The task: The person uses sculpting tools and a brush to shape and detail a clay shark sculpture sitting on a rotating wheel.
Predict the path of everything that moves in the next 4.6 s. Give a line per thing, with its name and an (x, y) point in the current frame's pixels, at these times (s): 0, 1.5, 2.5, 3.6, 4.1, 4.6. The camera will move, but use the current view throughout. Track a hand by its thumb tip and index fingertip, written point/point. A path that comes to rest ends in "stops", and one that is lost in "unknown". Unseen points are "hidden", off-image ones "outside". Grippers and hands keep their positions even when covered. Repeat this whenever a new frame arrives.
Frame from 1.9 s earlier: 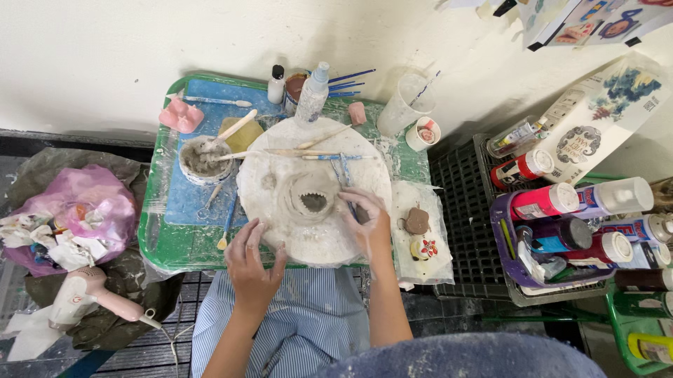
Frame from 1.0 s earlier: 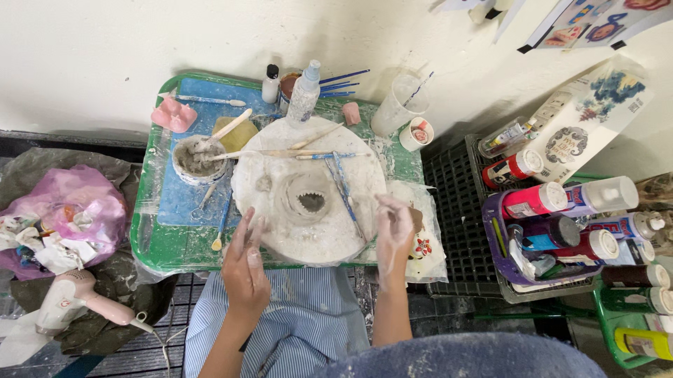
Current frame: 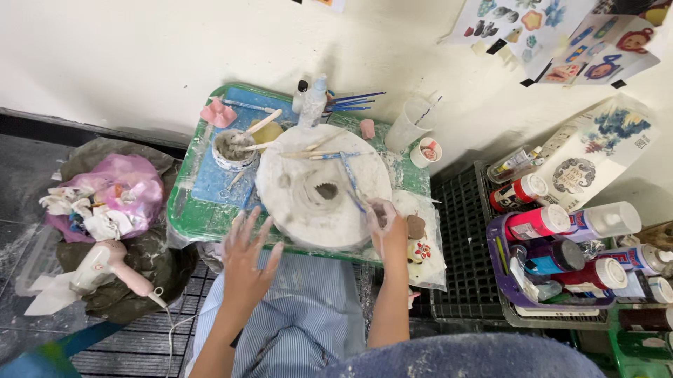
gray clay shark sculpture: (322, 190) (325, 192) (312, 177) (327, 193) stops
pale blue spray bottle: (313, 103) (313, 103) (313, 103) (313, 103) (313, 103) (244, 100)
thin blue paintbrush: (355, 196) (386, 199) (381, 186) (392, 207) (394, 205) (404, 171)
left hand: (280, 247)/(270, 219) (329, 214)/(301, 158) (321, 223)/(286, 166) (307, 235)/(286, 200) (290, 223)/(291, 201) (229, 90)/(230, 80)
right hand: (368, 211)/(370, 202) (362, 221)/(372, 217) (353, 204)/(364, 201) (391, 222)/(389, 225) (395, 222)/(393, 222) (408, 194)/(405, 191)

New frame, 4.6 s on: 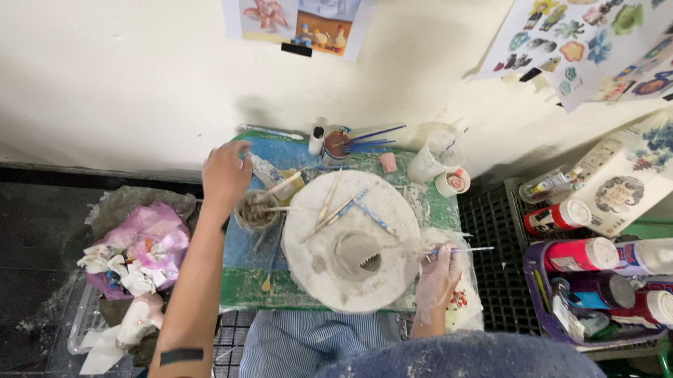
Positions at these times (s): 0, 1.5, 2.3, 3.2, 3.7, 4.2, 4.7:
pale blue spray bottle: (265, 172) (268, 173) (271, 135) (271, 144) stops
thin blue paintbrush: (447, 250) (434, 213) (434, 216) (428, 288) (402, 298) (403, 295) (417, 292)
left hand: (247, 155)/(247, 144) (272, 158)/(260, 147) (277, 116)/(275, 107) (324, 270)/(325, 248) (341, 293)/(337, 261) (347, 296)/(340, 262) (345, 295)/(335, 260)
right hand: (445, 247)/(442, 244) (428, 210)/(424, 211) (426, 213)/(424, 213) (411, 283)/(421, 285) (384, 291)/(398, 291) (385, 290)/(397, 290) (395, 285)/(406, 286)

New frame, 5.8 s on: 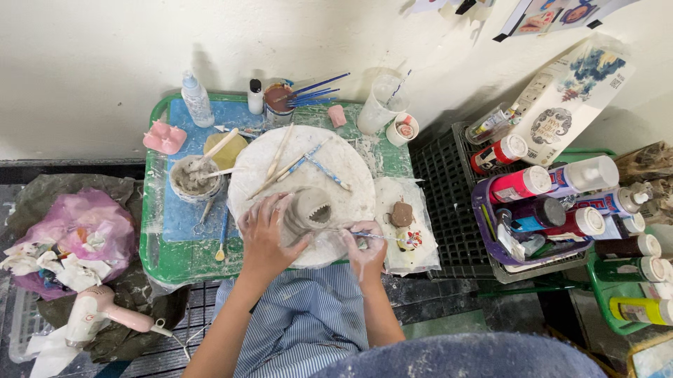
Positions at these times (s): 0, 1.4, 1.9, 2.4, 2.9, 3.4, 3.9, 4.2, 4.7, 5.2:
gray clay shark sculpture: (309, 211) (309, 208) (311, 210) (311, 210) (311, 210) (309, 209) (305, 211) (300, 211) (287, 211) (287, 211)
thin blue paintbrush: (360, 233) (360, 232) (356, 253) (358, 247) (367, 232) (369, 225) (383, 230) (364, 229) (366, 251) (371, 232)
left hand: (309, 239)/(289, 197) (314, 238)/(287, 192) (299, 247)/(279, 206) (284, 247)/(266, 211) (295, 249)/(278, 211) (302, 245)/(284, 207) (303, 242)/(279, 195) (302, 236)/(275, 193) (288, 266)/(257, 242) (284, 271)/(262, 254)
right hand: (344, 232)/(355, 230) (348, 229)/(357, 229) (331, 243)/(343, 243) (338, 242)/(348, 240) (349, 228)/(357, 229) (353, 222)/(359, 223) (368, 223)/(373, 225) (350, 226)/(359, 224) (363, 244)/(359, 245) (360, 229)/(357, 230)

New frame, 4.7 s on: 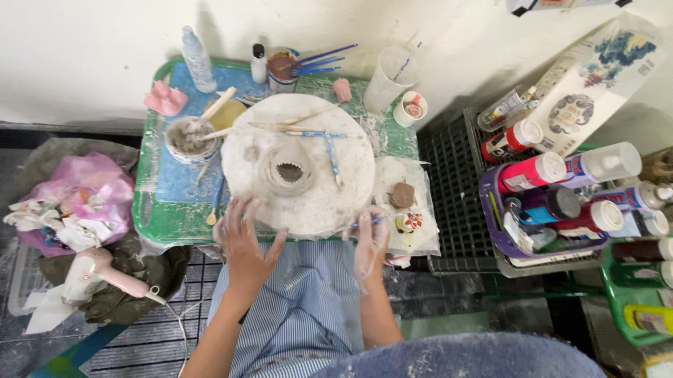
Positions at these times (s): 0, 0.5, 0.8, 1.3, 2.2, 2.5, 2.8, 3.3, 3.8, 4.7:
gray clay shark sculpture: (288, 171) (288, 171) (281, 157) (283, 147) stops
thin blue paintbrush: (366, 223) (374, 206) (351, 162) (340, 152) (336, 145) (340, 144) (340, 144) (333, 142) stops
left hand: (286, 230)/(256, 202) (281, 235)/(260, 216) (298, 195)/(246, 152) (301, 177)/(254, 133) (299, 180)/(252, 137) (299, 179)/(252, 137) (299, 179)/(253, 138) (299, 178)/(253, 136) (298, 178)/(254, 136) (301, 177)/(244, 130)
right hand: (364, 215)/(360, 216) (362, 199)/(359, 201) (343, 155)/(340, 159) (334, 149)/(331, 153) (326, 147)/(323, 151) (328, 146)/(326, 151) (330, 145)/(327, 150) (320, 145)/(319, 152) stops

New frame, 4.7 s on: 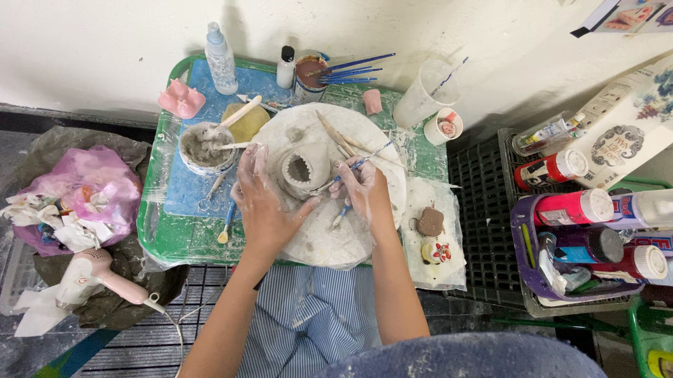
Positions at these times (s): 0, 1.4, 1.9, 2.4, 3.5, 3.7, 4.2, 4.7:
blue-handled sculpting tool: (350, 160) (350, 160) (350, 160) (350, 160) (364, 172) (393, 183) (367, 196) (360, 195)
right hand: (340, 163)/(339, 172) (335, 202)/(338, 194) (322, 199)/(326, 192) (346, 222)/(338, 208) (380, 197)/(382, 181) (413, 204)/(411, 190) (341, 202)/(347, 191) (333, 201)/(337, 192)

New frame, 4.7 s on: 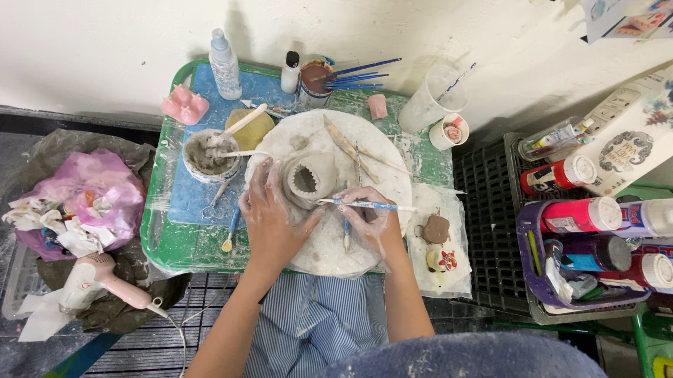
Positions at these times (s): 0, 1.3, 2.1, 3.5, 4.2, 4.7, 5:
round white pottery wheel: (329, 192) (329, 192) (329, 192) (321, 200) (321, 208) (324, 212) (323, 215)
gray clay shark sculpture: (308, 180) (307, 180) (306, 179) (318, 196) stops
blue-handled sculpting tool: (370, 205) (375, 198) (374, 196) (427, 244) (385, 256) (374, 229) (392, 226)
left hand: (321, 213)/(274, 165) (323, 209)/(275, 165) (322, 212)/(272, 164) (276, 241)/(243, 202) (298, 298)/(286, 266) (300, 295)/(281, 262) (299, 290)/(282, 261)
right hand: (342, 209)/(346, 200) (350, 202)/(356, 195) (352, 200)/(355, 194) (407, 221)/(408, 214) (367, 238)/(375, 229) (355, 214)/(362, 207) (373, 205)/(378, 199)

